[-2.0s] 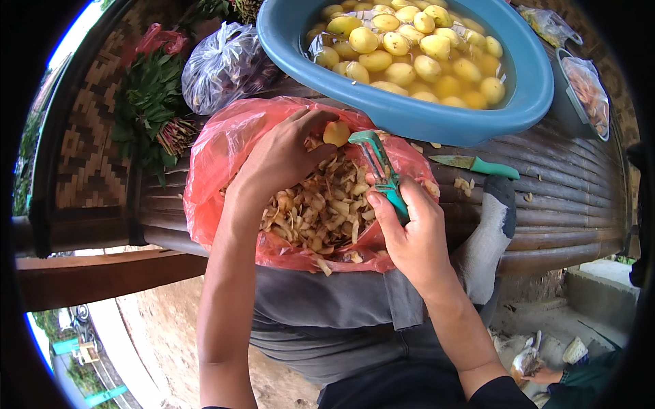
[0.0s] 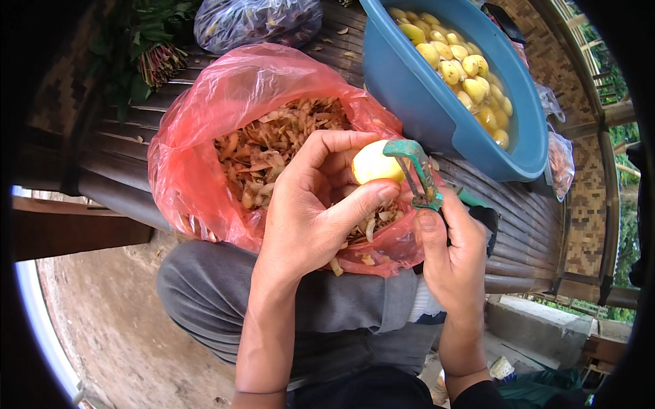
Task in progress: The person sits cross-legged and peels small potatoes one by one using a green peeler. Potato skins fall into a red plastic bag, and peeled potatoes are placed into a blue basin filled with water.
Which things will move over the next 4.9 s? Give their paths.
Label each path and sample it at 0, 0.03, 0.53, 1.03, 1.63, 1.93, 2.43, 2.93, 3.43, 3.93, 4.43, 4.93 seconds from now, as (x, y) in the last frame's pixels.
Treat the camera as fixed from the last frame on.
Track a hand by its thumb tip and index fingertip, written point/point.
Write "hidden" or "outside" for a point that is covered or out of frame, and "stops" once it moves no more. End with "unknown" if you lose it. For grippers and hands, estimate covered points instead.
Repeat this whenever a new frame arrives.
green vegetable peeler: (426, 194) (424, 194) (451, 174) (429, 174) (410, 204) (392, 207) (395, 200) (416, 165) (408, 210) (399, 221) (366, 220) (342, 215)
small yellow potato: (376, 165) (376, 165) (391, 170) (393, 181) (361, 168) (342, 178) (340, 180) (376, 167) (405, 189) (396, 205) (485, 101) hidden
left hand: (390, 185)/(370, 137) (391, 185)/(371, 137) (397, 198)/(380, 147) (400, 210)/(397, 153) (331, 144)/(355, 136) (306, 150)/(341, 153) (305, 155)/(334, 151) (379, 159)/(365, 142) (388, 194)/(401, 151) (390, 223)/(394, 178) (510, 96)/(476, 81) (519, 99)/(514, 79)
right hand: (412, 213)/(415, 192) (411, 215)/(416, 193) (433, 182)/(419, 170) (424, 179)/(393, 174) (400, 219)/(394, 208) (377, 211)/(383, 196) (379, 216)/(384, 198) (391, 186)/(382, 171) (429, 186)/(386, 203) (416, 189)/(380, 214) (378, 206)/(322, 229) (338, 221)/(315, 254)

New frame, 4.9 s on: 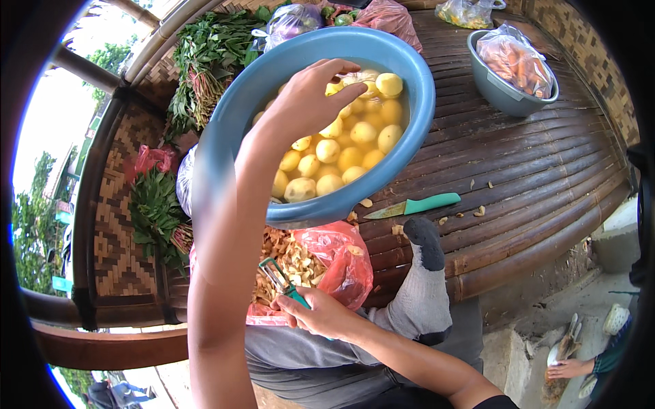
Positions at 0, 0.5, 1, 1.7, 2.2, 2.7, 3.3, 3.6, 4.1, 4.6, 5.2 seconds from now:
green vegetable peeler: (290, 290) (309, 279) (313, 279) (348, 247) (350, 243) (342, 231) (335, 221) (337, 228) (333, 232) (340, 230) (352, 233)
red plastic bag of potato peels: (292, 268) (292, 268) (286, 253) (280, 261) (276, 260) (269, 259) (269, 250) (282, 255) (272, 258) (273, 258) (278, 259)
left hand: (361, 88)/(351, 70) (243, 272)/(242, 260) (233, 243)/(231, 233) (234, 272)/(229, 246) (248, 246)/(245, 218) (287, 241)/(289, 220) (210, 210)/(206, 196) (252, 244)/(233, 210) (245, 216)/(240, 196) (247, 231)/(242, 207) (307, 256)/(304, 221)
right hand: (277, 298)/(288, 318) (307, 273)/(293, 290) (309, 274)/(298, 285) (345, 263)/(346, 236) (339, 262)/(342, 241) (325, 256)/(329, 243) (319, 246)/(324, 235) (323, 253)/(324, 241) (319, 255)/(325, 246) (325, 255)/(327, 242) (338, 257)/(340, 247)

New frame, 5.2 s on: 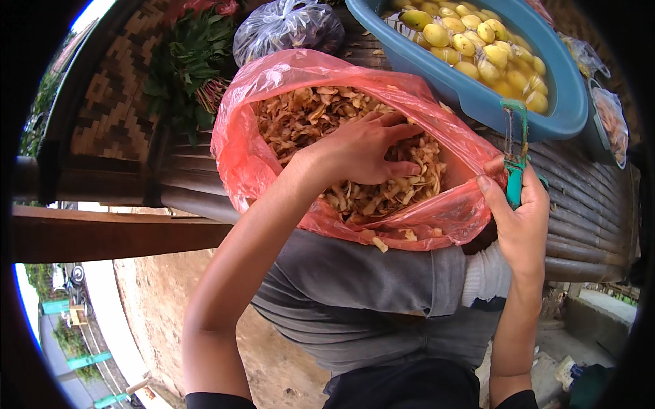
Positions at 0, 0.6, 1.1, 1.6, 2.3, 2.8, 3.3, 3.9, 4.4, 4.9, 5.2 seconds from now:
green vegetable peeler: (515, 162) (515, 167) (516, 167) (513, 170) (421, 127) (419, 141) (410, 176) (414, 156) (407, 175) (410, 173) (411, 178)
small brown-skinned potato: hidden hidden hidden hidden (396, 146) (400, 146) (384, 153) (380, 155) (382, 157) stops
left hand: (409, 164)/(419, 124) (336, 100)/(347, 81) (396, 162)/(408, 144) (417, 186)/(431, 145) (391, 168)/(390, 115) (358, 136)/(384, 126) (320, 149)/(357, 141) (330, 145)/(342, 135) (327, 143)/(345, 140) (328, 144)/(356, 146) (333, 139)/(356, 141)
right hand: (483, 179)/(488, 169) (485, 181)/(490, 173) (486, 183)/(489, 173) (482, 186)/(486, 177) (389, 159)/(400, 129) (402, 148)/(403, 133) (395, 188)/(403, 175) (400, 165)/(409, 157) (395, 187)/(404, 178) (393, 183)/(405, 174) (398, 195)/(412, 191)

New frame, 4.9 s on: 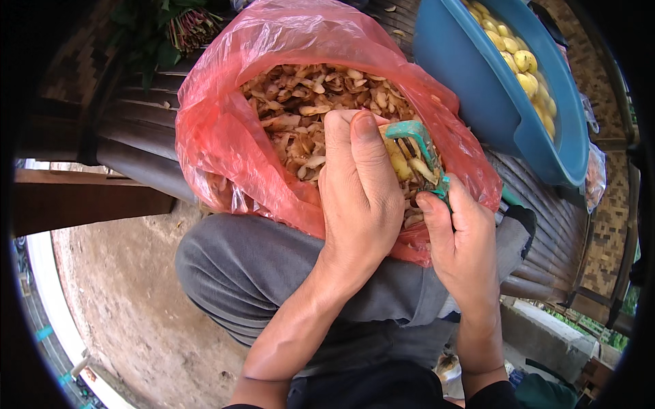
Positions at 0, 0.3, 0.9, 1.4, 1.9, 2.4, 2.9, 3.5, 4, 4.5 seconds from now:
green vegetable peeler: (436, 182) (437, 188) (447, 180) (453, 175) (441, 171) (440, 183) (436, 187) (425, 138) (411, 211) (483, 180)
small brown-skinned potato: (391, 153) (393, 149) (394, 143) (396, 143) (397, 152) (397, 157) (400, 152) (393, 225) (381, 229) (433, 190)
left hand: (359, 122)/(382, 132) (367, 116)/(384, 126) (364, 109)/(388, 119) (352, 108)/(385, 115) (384, 122)/(383, 123) (374, 124)/(391, 133) (373, 115)/(387, 125) (367, 93)/(378, 95) (372, 112)/(379, 87) (420, 134)/(435, 116)
right hand: (416, 189)/(426, 180) (421, 205)/(430, 202) (431, 192)/(433, 186) (438, 187)/(434, 185) (420, 176)/(426, 166) (420, 194)/(432, 183) (418, 205)/(425, 200) (417, 146)/(421, 162) (382, 251)/(412, 202) (463, 200)/(450, 168)

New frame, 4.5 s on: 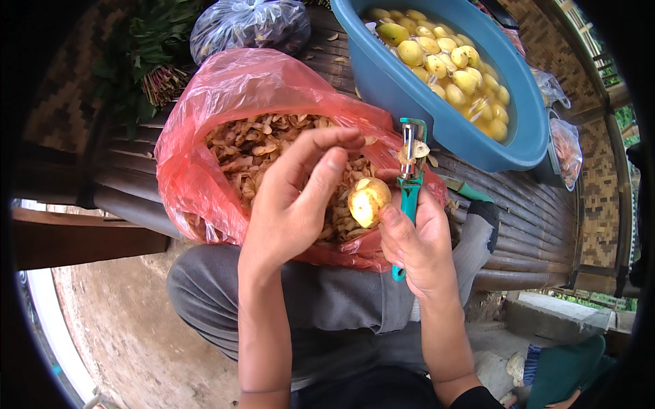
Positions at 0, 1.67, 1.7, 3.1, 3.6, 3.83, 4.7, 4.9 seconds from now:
green vegetable peeler: (410, 184) (384, 193) (386, 191) (389, 187) (398, 170) (388, 187) (407, 180) (403, 180)
small brown-skinned potato: (369, 201) (336, 176) (339, 174) (329, 171) (330, 170) (340, 174) (357, 194) (355, 195)
left hand: (339, 156)/(354, 137) (289, 151)/(331, 154) (291, 151)/(329, 153) (291, 155)/(308, 152) (299, 149)/(308, 150) (313, 149)/(332, 151) (383, 189)/(372, 173) (381, 190)/(370, 174)
right hand: (387, 205)/(381, 179) (375, 209)/(385, 211) (376, 206)/(386, 209) (372, 200)/(381, 203) (385, 174)/(388, 185) (399, 185)/(376, 210) (393, 195)/(391, 196) (393, 192)/(393, 191)

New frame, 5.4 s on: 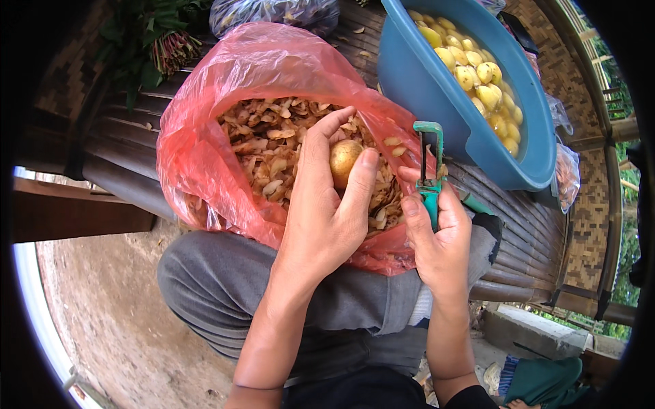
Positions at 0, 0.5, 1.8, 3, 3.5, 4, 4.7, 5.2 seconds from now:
green vegetable peeler: (429, 185) (412, 153) (393, 199) (407, 189) (414, 191) (389, 194) (391, 160) (396, 164)
small brown-skinned potato: (346, 164) (364, 161) (350, 179) (364, 160) (357, 157) (344, 172) (354, 178) (358, 182)
left hand: (365, 158)/(352, 121) (355, 140)/(360, 112) (313, 146)/(342, 154) (358, 146)/(363, 145) (346, 142)/(343, 127) (319, 150)/(327, 145) (332, 152)/(334, 142) (331, 156)/(344, 147)
right hand: (401, 198)/(402, 174) (364, 186)/(386, 136) (382, 215)/(388, 202) (395, 199)/(395, 201) (407, 204)/(414, 200) (375, 206)/(385, 190) (382, 172)/(391, 163) (388, 183)/(398, 179)

